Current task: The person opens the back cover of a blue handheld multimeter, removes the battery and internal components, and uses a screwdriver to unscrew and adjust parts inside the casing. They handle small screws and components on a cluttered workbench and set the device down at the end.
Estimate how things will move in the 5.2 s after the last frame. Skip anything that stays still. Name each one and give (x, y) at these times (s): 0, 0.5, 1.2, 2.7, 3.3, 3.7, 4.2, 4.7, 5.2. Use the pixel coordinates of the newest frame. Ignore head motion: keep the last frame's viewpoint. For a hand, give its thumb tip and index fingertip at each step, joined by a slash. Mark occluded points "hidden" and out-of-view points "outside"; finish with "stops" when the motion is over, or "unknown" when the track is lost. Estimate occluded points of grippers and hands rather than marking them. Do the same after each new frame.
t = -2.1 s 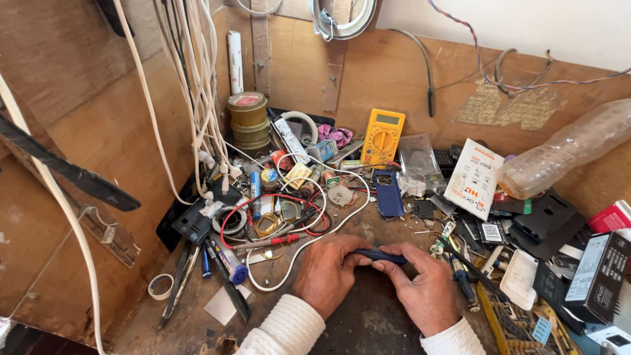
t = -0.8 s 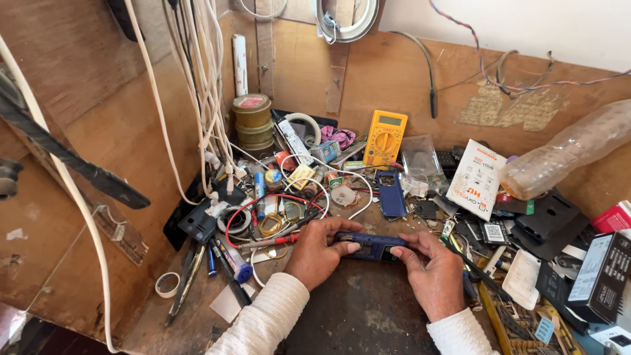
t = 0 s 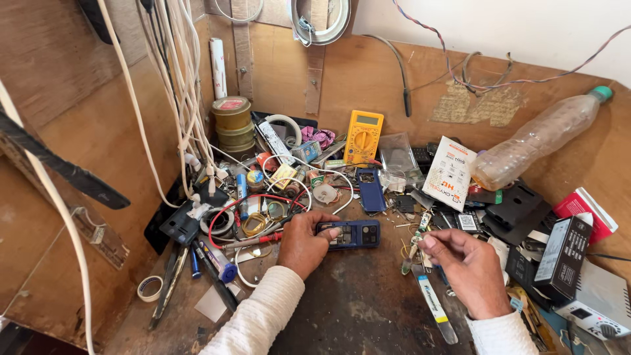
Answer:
blue phone-like handset with open back: (348, 234) (311, 207) (297, 243) (326, 261) (324, 268) (323, 270) (323, 271) (324, 272) (328, 272)
left hand: (336, 233)/(335, 222) (295, 190)/(287, 180) (304, 226)/(301, 212) (330, 241)/(334, 222) (336, 238)/(337, 234) (337, 240)/(338, 238) stops
right hand: (430, 241)/(425, 239) (426, 248)/(418, 248) (365, 237)/(366, 233) (352, 261)/(353, 256) (370, 258)/(370, 251) (457, 253)/(464, 250) (455, 257)/(457, 253) (448, 257)/(453, 255) (451, 257)/(465, 255)

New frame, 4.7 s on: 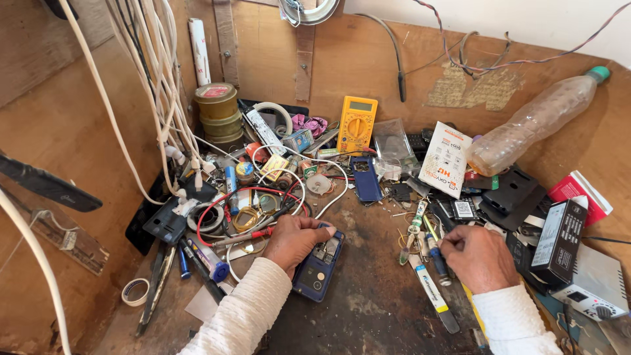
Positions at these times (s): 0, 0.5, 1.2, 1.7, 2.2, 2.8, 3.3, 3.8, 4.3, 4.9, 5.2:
blue phone-like handset with open back: (319, 263) (323, 264) (331, 265) (334, 267) (335, 267) stops
yellow-green screwdriver with black cap: hidden (442, 229) (414, 209) (371, 210) (370, 212) (362, 210) (362, 207) (360, 207) (365, 202) stops
left hand: (332, 232)/(332, 230) (336, 231)/(335, 230) (346, 235)/(345, 231) (348, 237)/(344, 231) (348, 237)/(345, 230) (351, 237)/(347, 233) (350, 236)/(347, 231) (351, 233)/(336, 215) (351, 234)/(348, 229) stops
right hand: (443, 244)/(448, 242) (446, 244)/(460, 241) (431, 195)/(427, 194) (374, 207)/(380, 192) (372, 209)/(378, 195) (353, 208)/(367, 198) (348, 207)/(368, 194) (352, 214)/(356, 193) (351, 207)/(371, 194) (350, 209)/(358, 189) (348, 205)/(363, 189)

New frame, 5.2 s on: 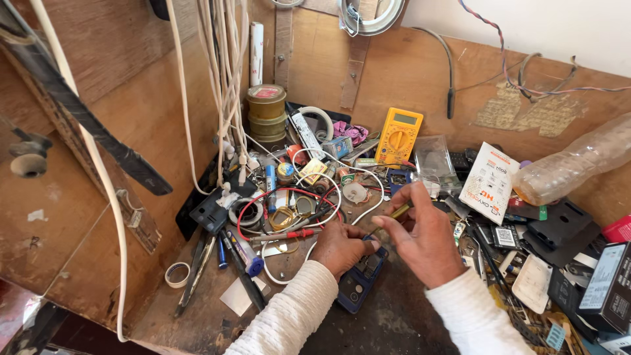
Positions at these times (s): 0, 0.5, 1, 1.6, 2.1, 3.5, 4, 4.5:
blue phone-like handset with open back: (361, 275) (360, 275) (360, 275) (360, 276) (359, 275) (360, 274) (359, 271) (362, 259)
yellow-green screwdriver with black cap: (395, 214) (394, 215) (392, 214) (390, 214) (389, 212) (392, 213) (408, 212) (448, 229)
left hand: (377, 246)/(370, 241) (377, 246)/(372, 242) (376, 248)/(370, 243) (375, 247)/(369, 242) (375, 247)/(370, 243) (373, 246)/(368, 242) (371, 241)/(367, 240) (376, 229)/(370, 228)
right hand: (379, 216)/(397, 202) (382, 222)/(388, 202) (378, 217)/(394, 202) (378, 218)/(387, 199) (374, 218)/(388, 203) (371, 215)/(396, 201) (397, 207)/(412, 193) (438, 216)/(453, 207)

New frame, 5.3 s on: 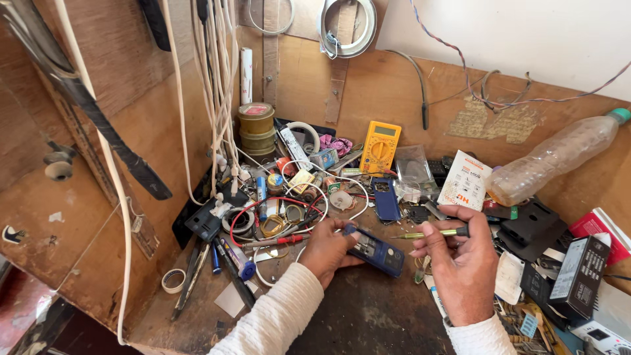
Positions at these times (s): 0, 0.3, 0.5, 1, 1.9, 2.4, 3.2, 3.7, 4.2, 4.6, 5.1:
blue phone-like handset with open back: (373, 250) (379, 257) (379, 258) (381, 257) (382, 260) (381, 260) (380, 261) (380, 262) (380, 262) (384, 260) (382, 253)
yellow-green screwdriver with black cap: (434, 234) (401, 236) (391, 231) (388, 232) (383, 222) (384, 219) (376, 218) (378, 217) (382, 216) (404, 215) (468, 234)
left hand: (357, 235)/(355, 226) (362, 247)/(367, 232) (364, 247)/(369, 233) (366, 246)/(371, 236) (369, 247)/(368, 237) (370, 248)/(372, 237) (370, 247)/(372, 240) (370, 248)/(372, 239) (370, 249)/(370, 238) (370, 247)/(371, 239) (358, 246)/(361, 235)
right hand: (427, 226)/(442, 211) (404, 230)/(409, 215) (395, 226)/(397, 214) (387, 227)/(392, 216) (365, 219)/(385, 213) (366, 219)/(385, 210) (363, 222)/(372, 210) (364, 223)/(376, 210) (367, 221)/(382, 205) (392, 212)/(412, 190) (452, 224)/(451, 227)

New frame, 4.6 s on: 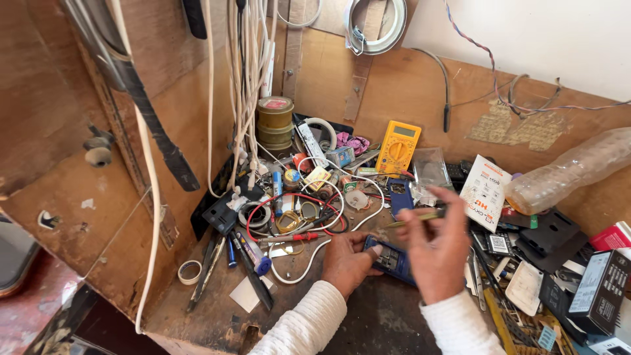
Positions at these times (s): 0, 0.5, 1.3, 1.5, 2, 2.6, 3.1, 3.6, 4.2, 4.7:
blue phone-like handset with open back: (393, 261) (392, 254) (374, 280) (367, 283) (367, 292) (365, 297) (357, 294) (359, 279) (367, 276) (369, 280)
yellow-green screwdriver with black cap: (419, 218) (483, 241) (437, 280) (425, 272) (390, 221) (368, 219) (362, 222) (416, 238) (419, 249) (412, 248)
left hand: (380, 248)/(380, 240) (368, 246)/(372, 236) (382, 270)/(377, 253) (387, 274)/(389, 259) (384, 278)/(376, 267) (384, 280)/(379, 269) (379, 276)/(375, 266) (374, 255)/(373, 249) (386, 251)/(381, 245) (389, 258)/(384, 248)
right hand: (407, 214)/(429, 193) (467, 229)/(466, 233) (404, 267)/(407, 265) (395, 260)/(397, 265) (369, 223)/(377, 220) (352, 223)/(362, 216) (350, 223)/(360, 221) (392, 226)/(397, 231) (398, 236)/(401, 244) (392, 240)/(400, 248)

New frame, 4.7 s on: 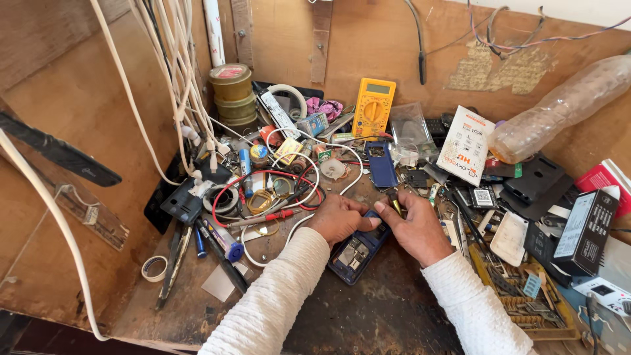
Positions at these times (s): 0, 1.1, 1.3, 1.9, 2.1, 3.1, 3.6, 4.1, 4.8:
yellow-green screwdriver with black cap: (399, 211) (398, 211) (398, 211) (412, 186) (412, 187) (416, 199) (414, 200) (410, 199) (404, 196)
right hand: (378, 205)/(387, 212) (381, 211)/(378, 207) (381, 210)/(377, 207) (405, 190)/(400, 182) (410, 189)/(403, 176) (411, 198)/(436, 167) (407, 198)/(432, 167) (404, 198)/(427, 168) (395, 193)/(413, 172)

